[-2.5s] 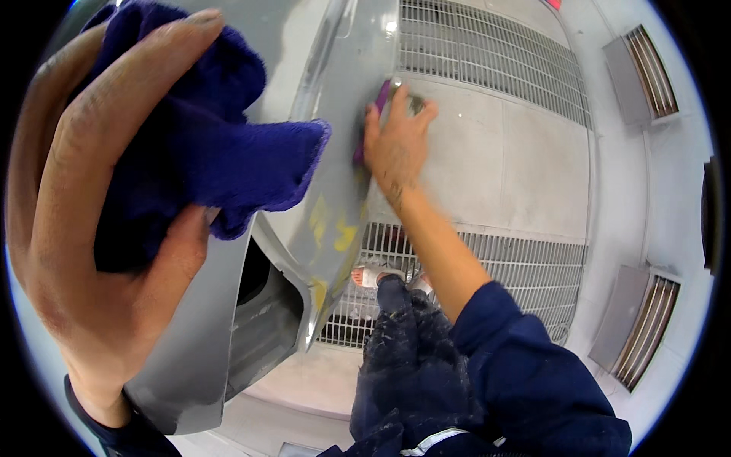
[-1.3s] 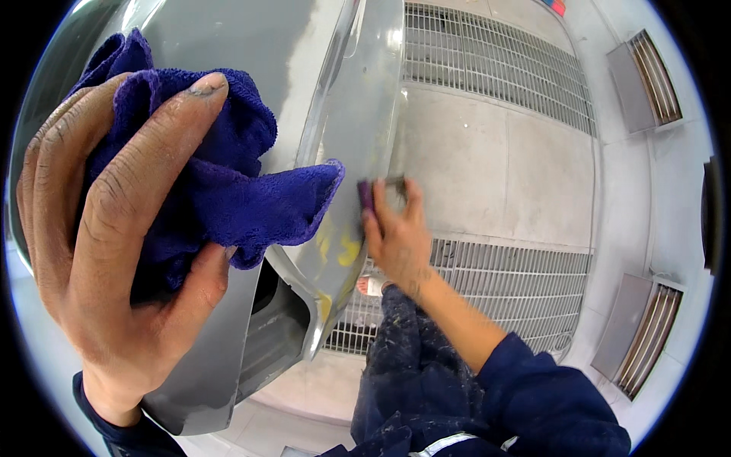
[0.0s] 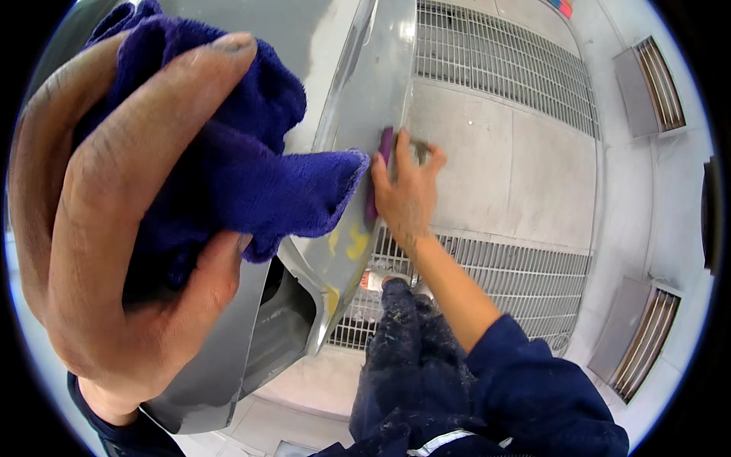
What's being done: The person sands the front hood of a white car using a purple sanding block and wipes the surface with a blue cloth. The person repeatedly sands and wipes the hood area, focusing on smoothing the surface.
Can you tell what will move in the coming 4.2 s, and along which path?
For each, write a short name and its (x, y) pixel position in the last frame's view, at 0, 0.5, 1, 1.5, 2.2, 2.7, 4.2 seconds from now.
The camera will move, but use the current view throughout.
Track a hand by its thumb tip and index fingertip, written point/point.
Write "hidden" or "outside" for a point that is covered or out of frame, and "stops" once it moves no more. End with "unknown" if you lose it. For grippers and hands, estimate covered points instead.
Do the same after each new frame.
blue microfiber cloth: (217, 154) (231, 139) (209, 158) (209, 154) (238, 145) (231, 152) (230, 145)
purple sanding block: (393, 167) (408, 119) (382, 217) (393, 149) (412, 117) (394, 172) (395, 192)
left hand: (196, 214)/(182, 101) (204, 196)/(193, 90) (183, 203)/(169, 96) (179, 203)/(165, 97) (202, 197)/(195, 95) (197, 201)/(189, 99) (183, 226)/(180, 116)
right hand: (378, 150)/(408, 121) (390, 128)/(417, 99) (369, 225)/(379, 188) (378, 171)/(391, 134) (396, 121)/(428, 95) (386, 160)/(420, 129) (405, 205)/(395, 173)

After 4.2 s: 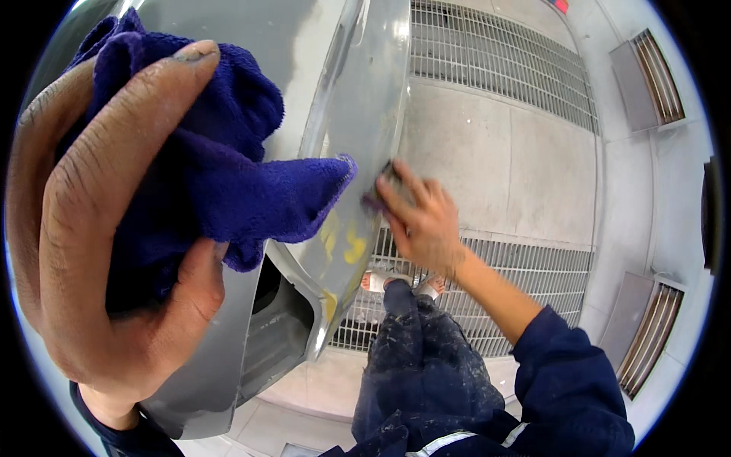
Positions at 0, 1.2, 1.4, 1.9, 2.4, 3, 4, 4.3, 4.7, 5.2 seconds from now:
blue microfiber cloth: (211, 160) (152, 247) (179, 236) (138, 211) (113, 219) (119, 211) (117, 241) (118, 244) (121, 222) (108, 210)
purple sanding block: (386, 194) (373, 229) (386, 184) (359, 249) (330, 288) (354, 239) (334, 244) (337, 243) (351, 145) (335, 160)
left hand: (172, 239)/(162, 136) (210, 387)/(203, 364) (216, 377)/(208, 349) (214, 287)/(215, 258) (245, 355)/(171, 274) (225, 325)/(166, 315) (230, 325)/(157, 292) (228, 339)/(152, 300) (229, 328)/(163, 277) (173, 330)/(131, 240)
right hand: (397, 208)/(386, 176) (380, 235)/(373, 203) (390, 210)/(383, 176) (362, 271)/(357, 237) (337, 315)/(324, 272) (357, 262)/(353, 223) (337, 279)/(335, 233) (338, 260)/(341, 218) (333, 150)/(363, 109) (316, 168)/(347, 111)

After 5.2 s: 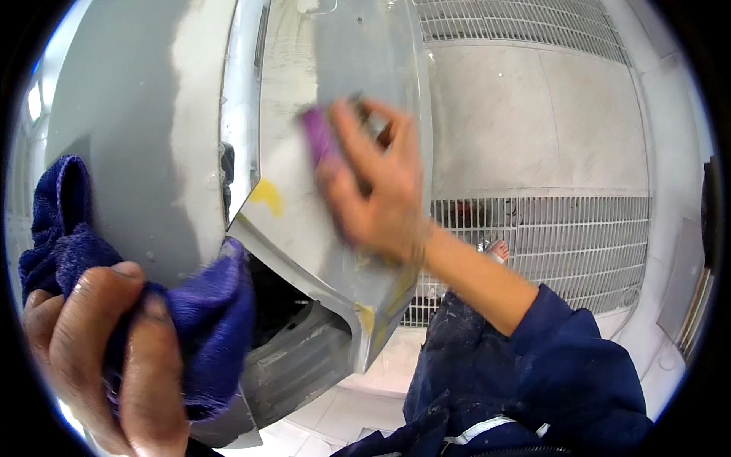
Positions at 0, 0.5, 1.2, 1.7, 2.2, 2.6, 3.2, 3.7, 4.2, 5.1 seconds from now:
blue microfiber cloth: (126, 280) (95, 291) (101, 336) (157, 438) (161, 451) (162, 455) outside outside outside outside
purple sanding block: (345, 160) (346, 244) (386, 278) (370, 268) (340, 252) (353, 300) (389, 292) (389, 245) (392, 241) (366, 321)
left hand: (206, 359)/(142, 305) (179, 379)/(129, 325) (196, 396)/(101, 348) (227, 425)/(162, 438) (223, 434)/outside (224, 438)/outside (224, 434)/outside (223, 436)/outside (222, 433)/(170, 456) (220, 431)/(171, 448)
right hand: (329, 172)/(343, 107) (339, 281)/(331, 219) (390, 304)/(373, 260) (372, 299)/(352, 250) (358, 304)/(329, 251) (363, 336)/(334, 282) (395, 334)/(372, 283) (404, 289)/(374, 231) (396, 284)/(380, 225) (374, 358)/(355, 299)

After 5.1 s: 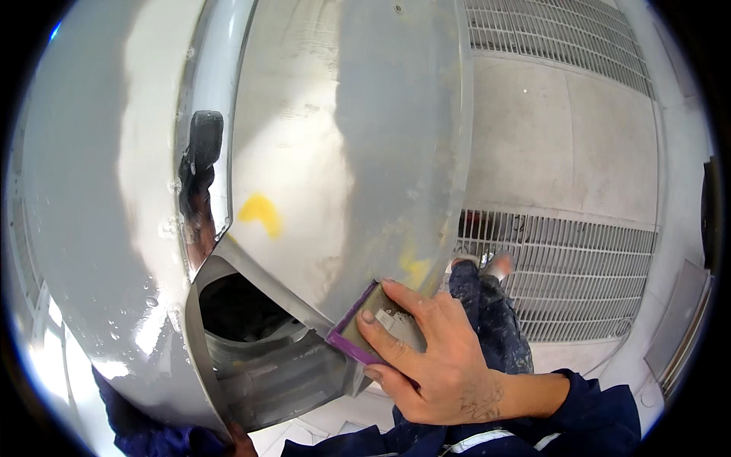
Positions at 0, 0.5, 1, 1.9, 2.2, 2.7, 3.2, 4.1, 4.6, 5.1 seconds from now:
blue microfiber cloth: (148, 434) (147, 443) (147, 444) (178, 367) (174, 381) (140, 313) (234, 179) (177, 344) (166, 366) (166, 371)
purple sanding block: (375, 328) (378, 327) (406, 271) (444, 216) (435, 218) (434, 229) (434, 230) (439, 213) (429, 236) (436, 224)
left hand: (217, 411)/(168, 425) (220, 419)/(173, 431) (221, 421)/(179, 431) (272, 415)/(219, 424) (277, 424)/(226, 435) (261, 340)/(218, 315) (407, 254)/(406, 212) (268, 357)/(200, 354) (231, 362)/(167, 366) (235, 378)/(173, 380)
right hand: (376, 362)/(368, 307) (383, 358)/(371, 304) (403, 310)/(398, 257) (449, 232)/(440, 191) (439, 235)/(436, 191) (446, 235)/(431, 202) (445, 236)/(433, 201) (433, 241)/(430, 213) (419, 232)/(416, 199) (434, 245)/(436, 223)

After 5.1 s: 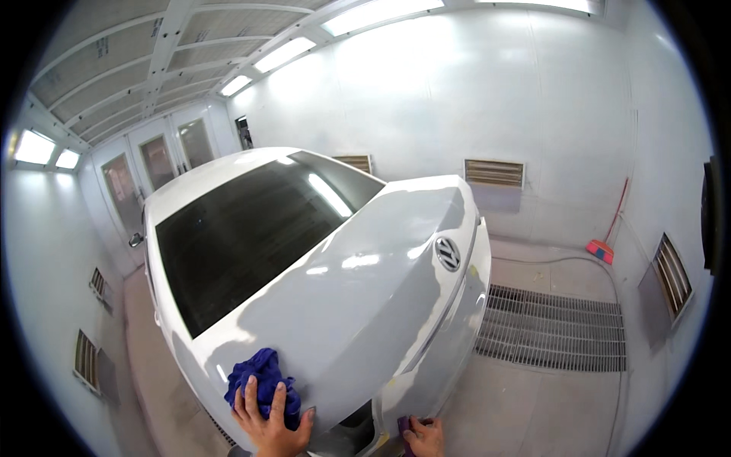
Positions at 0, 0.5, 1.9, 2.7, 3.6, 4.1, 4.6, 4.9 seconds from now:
blue microfiber cloth: (263, 386) (271, 385) (262, 380) (256, 384) (221, 383) (281, 384) (276, 373) (256, 387)
purple sanding block: (411, 432) (426, 431) (410, 422) (415, 438) (401, 411) (407, 418) (413, 424) (417, 428)
left hand: (302, 419)/(275, 393) (314, 413)/(292, 390) (292, 413)/(272, 387) (287, 403)/(261, 376) (262, 409)/(235, 380) (347, 410)/(326, 384) (313, 398)/(289, 369) (293, 407)/(271, 381)
right hand: (405, 441)/(410, 433) (415, 435)/(421, 422) (400, 432)/(399, 428) (412, 433)/(415, 417) (404, 424)/(404, 408) unknown

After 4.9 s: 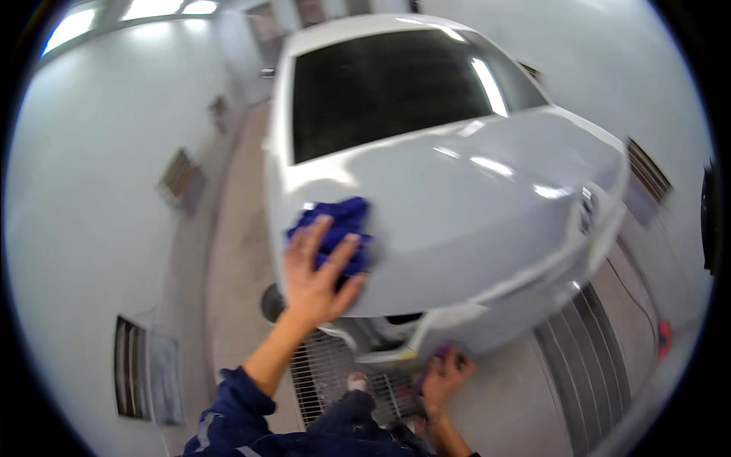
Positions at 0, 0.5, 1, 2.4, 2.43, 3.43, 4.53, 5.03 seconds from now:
blue microfiber cloth: (331, 240) (391, 267) (431, 261) (355, 208) stops
purple sanding block: (443, 366) (450, 373) (445, 369) (447, 364) (446, 363) (458, 363) (442, 371) (447, 358)
left hand: (355, 280)/(350, 242) (416, 330)/(414, 329) (442, 326)/(451, 324) (322, 315)/(322, 264) (322, 315)/(322, 264) (326, 317)/(326, 268) (330, 313)/(310, 258) (332, 306)/(307, 248)
right hand: (434, 363)/(448, 351) (447, 371)/(463, 357) (441, 366)/(455, 354) (441, 364)/(452, 351) (442, 362)/(454, 349) (450, 362)/(457, 354) (441, 362)/(449, 352) (445, 357)/(452, 350)

